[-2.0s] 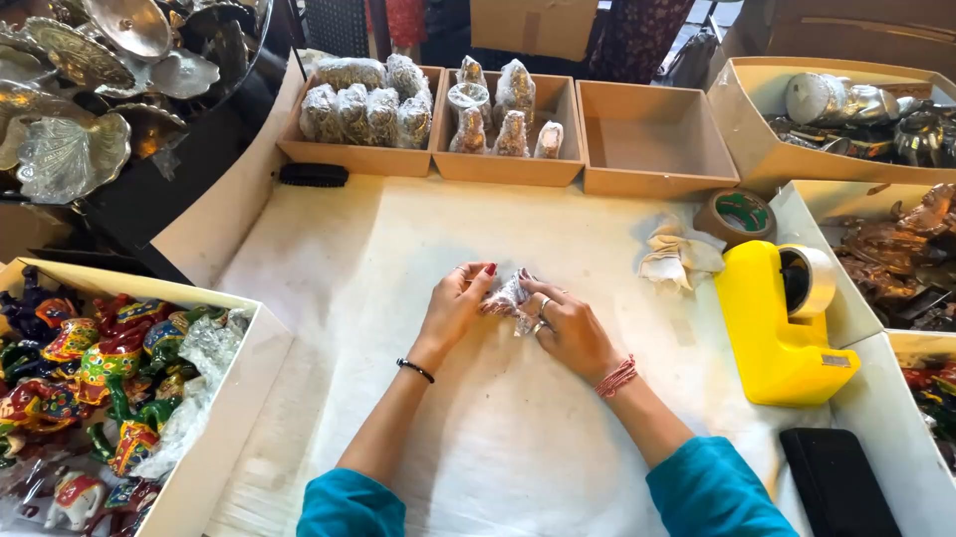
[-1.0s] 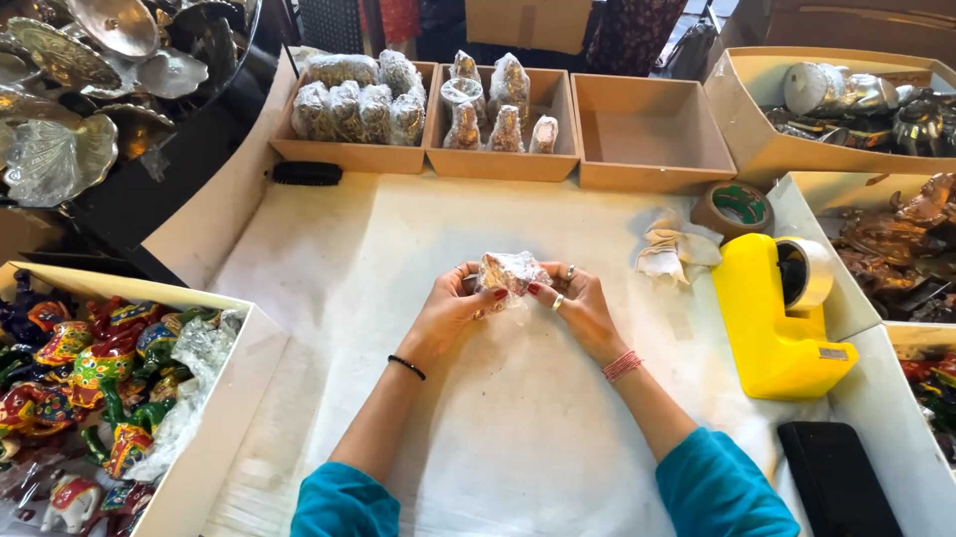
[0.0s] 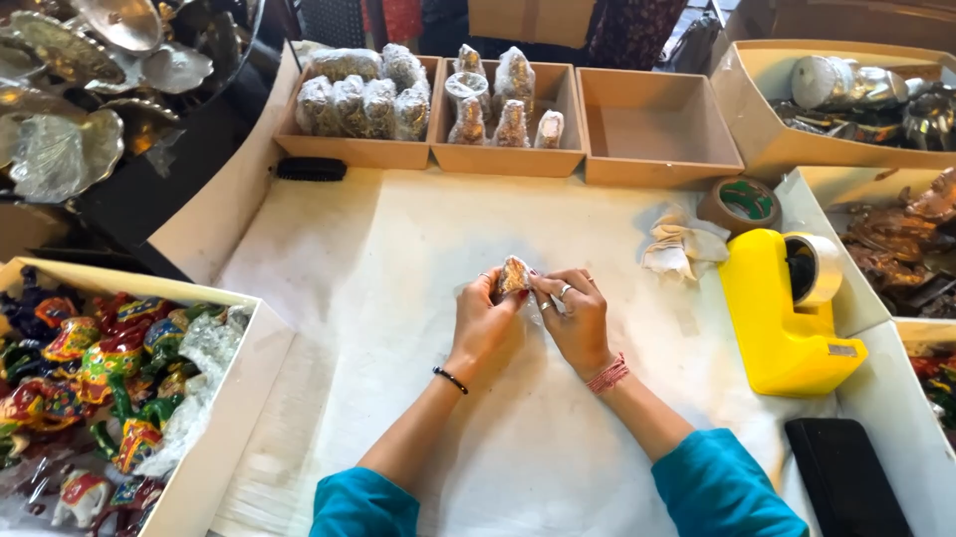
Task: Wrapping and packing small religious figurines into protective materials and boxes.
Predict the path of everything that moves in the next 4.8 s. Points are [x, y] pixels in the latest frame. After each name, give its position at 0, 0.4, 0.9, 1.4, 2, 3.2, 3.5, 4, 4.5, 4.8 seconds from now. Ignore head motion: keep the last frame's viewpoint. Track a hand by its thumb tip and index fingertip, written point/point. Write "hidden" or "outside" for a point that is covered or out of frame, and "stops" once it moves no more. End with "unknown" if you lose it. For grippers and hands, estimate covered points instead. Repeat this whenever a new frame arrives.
small plastic-wrapped figurine: [514, 279] [498, 274] [499, 280] [513, 276] [508, 279] [502, 273] stops
left hand: [524, 290]/[520, 271] [505, 281]/[508, 270] [503, 269]/[509, 272] [504, 267]/[510, 273] [510, 274]/[515, 272] [506, 272]/[502, 264] stops
right hand: [537, 289]/[532, 275] [521, 311]/[509, 283] [517, 315]/[505, 282] [548, 281]/[551, 258] [529, 294]/[529, 285] [524, 295]/[528, 295] [529, 292]/[532, 290] stops

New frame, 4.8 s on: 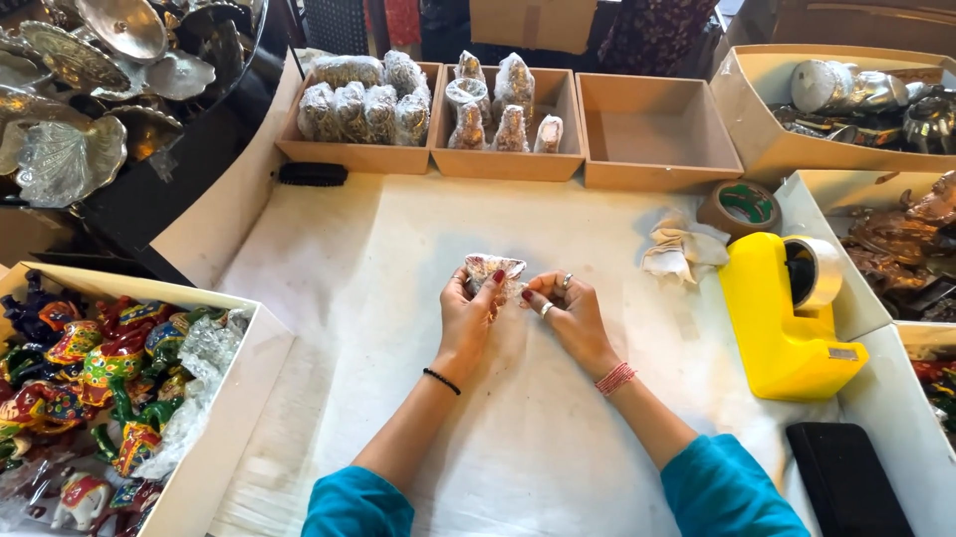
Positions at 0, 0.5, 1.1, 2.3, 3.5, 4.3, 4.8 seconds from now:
small plastic-wrapped figurine: [494, 274] [496, 274] [507, 280] [499, 272] [508, 281] [506, 279] [516, 280]
left hand: [496, 271]/[491, 267] [500, 274]/[493, 266] [514, 285]/[509, 272] [503, 274]/[492, 263] [514, 281]/[511, 271] [511, 282]/[508, 267] [522, 290]/[517, 272]
right hand: [528, 296]/[528, 291] [522, 306]/[518, 281] [534, 288]/[538, 284] [520, 287]/[523, 293] [535, 286]/[541, 279] [548, 296]/[531, 278] [536, 289]/[542, 260]

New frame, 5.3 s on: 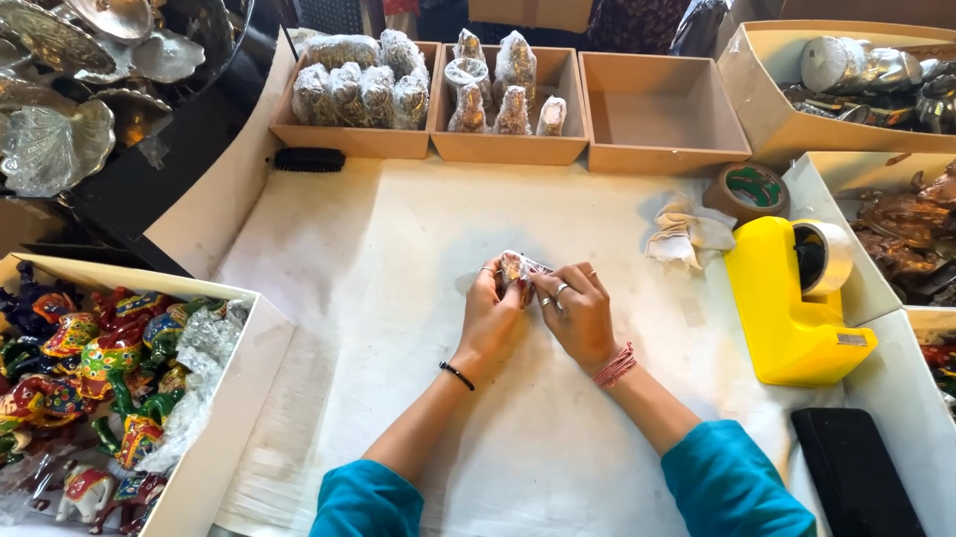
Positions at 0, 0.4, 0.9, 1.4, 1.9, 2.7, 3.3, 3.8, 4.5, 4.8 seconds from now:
strip of clear tape: hidden hidden hidden hidden hidden hidden hidden [839, 295] [821, 375] [700, 324]
left hand: [519, 280]/[518, 258] [506, 279]/[512, 258] [501, 263]/[508, 251] [510, 267]/[511, 255] [496, 263]/[501, 251] [510, 266]/[511, 249] stops
right hand: [541, 286]/[534, 275] [538, 311]/[522, 280] [557, 277]/[553, 248] [532, 278]/[536, 274] [514, 297]/[507, 278] [788, 241]/[768, 218] [826, 305]/[845, 306] [858, 318]/[853, 311] [833, 363]/[857, 354] [633, 292]/[643, 273]

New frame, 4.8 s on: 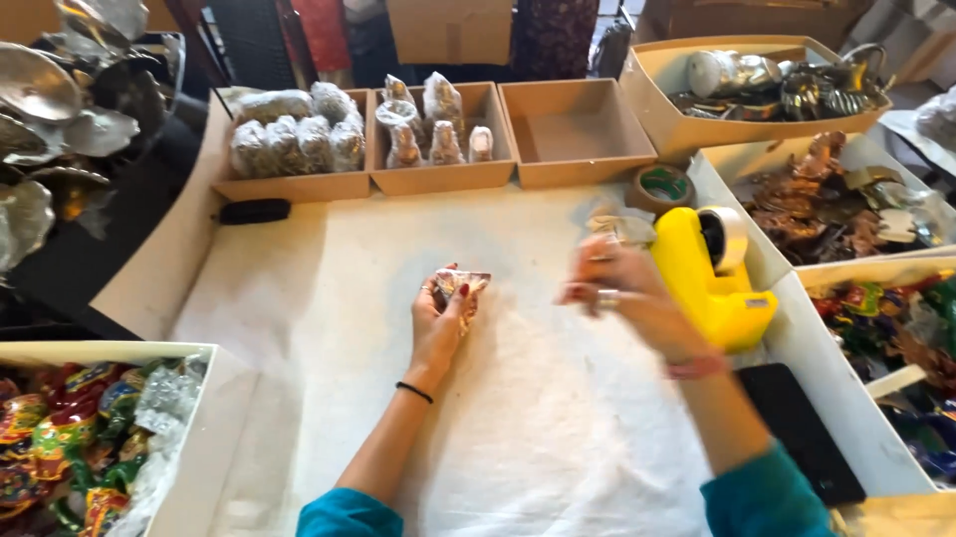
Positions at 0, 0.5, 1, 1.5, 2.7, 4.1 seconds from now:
strip of clear tape: [644, 314] [468, 267] hidden hidden hidden hidden
left hand: [463, 286]/[457, 266] [464, 281]/[453, 261] [475, 285]/[462, 257] [471, 280]/[467, 260] [442, 273]/[467, 259] [458, 276]/[465, 258]
right hand: [575, 294]/[582, 275] [482, 277]/[492, 267] [487, 274]/[496, 265] [482, 279]/[497, 273] [491, 275]/[497, 268] [497, 269]/[499, 255]

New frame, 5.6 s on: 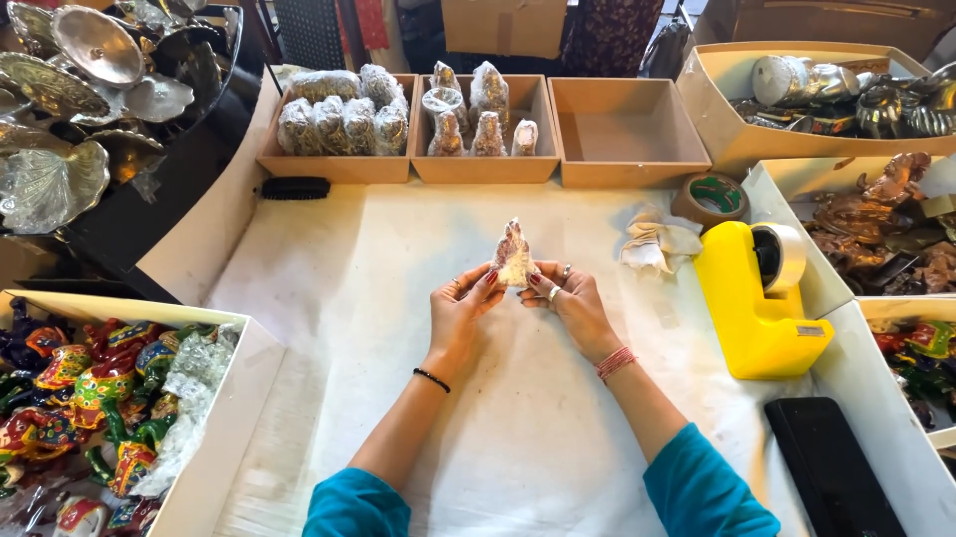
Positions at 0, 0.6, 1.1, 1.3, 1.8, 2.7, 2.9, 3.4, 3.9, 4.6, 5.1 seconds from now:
small plastic-wrapped figurine: [512, 257] [501, 266] [520, 271] [514, 266] [529, 270] [551, 301] [545, 294] [540, 279] [525, 246] [535, 133] [529, 88]
left hand: [488, 276]/[493, 265] [492, 278]/[503, 260] [511, 294]/[524, 261] [506, 289]/[507, 263] [511, 293]/[514, 274] [527, 309]/[535, 291] [523, 306]/[530, 289] [514, 294]/[521, 278] [500, 265]/[506, 253] [472, 244]/[478, 237] [476, 227]/[490, 227]
right hand: [536, 276]/[525, 268] [523, 297]/[518, 270] [546, 282]/[533, 269] [542, 278]/[534, 266] [550, 269]/[537, 264] [579, 266]/[563, 268] [581, 250]/[557, 254] [590, 269]/[569, 237] [550, 269]/[538, 258] [555, 156]/[546, 141] [537, 101]/[543, 89]

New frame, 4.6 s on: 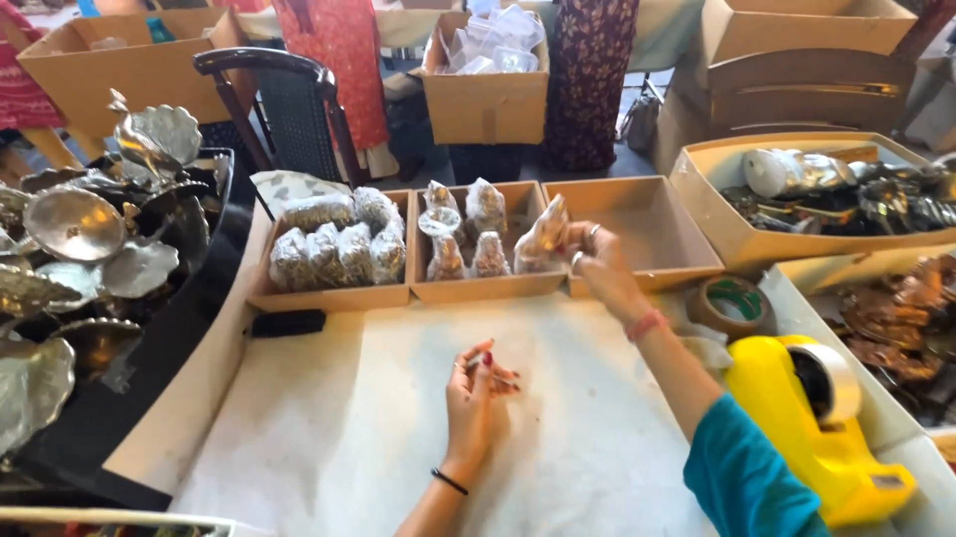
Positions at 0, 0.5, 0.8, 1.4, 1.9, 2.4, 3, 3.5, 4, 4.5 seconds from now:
small plastic-wrapped figurine: [545, 233] [531, 174] [520, 174] [523, 180] [520, 181] [527, 187] [518, 172] stops
left hand: [486, 359]/[490, 346] [489, 340]/[503, 335] [493, 335]/[505, 331] [505, 348]/[516, 344] stops
right hand: [568, 256]/[558, 240] [541, 186]/[546, 174] [530, 187]/[532, 172] [538, 189]/[530, 174] [523, 192]/[530, 170] [537, 161]/[536, 164] [534, 168]/[527, 155] [528, 177]/[524, 163] [526, 183]/[523, 148] [535, 178]/[524, 150]

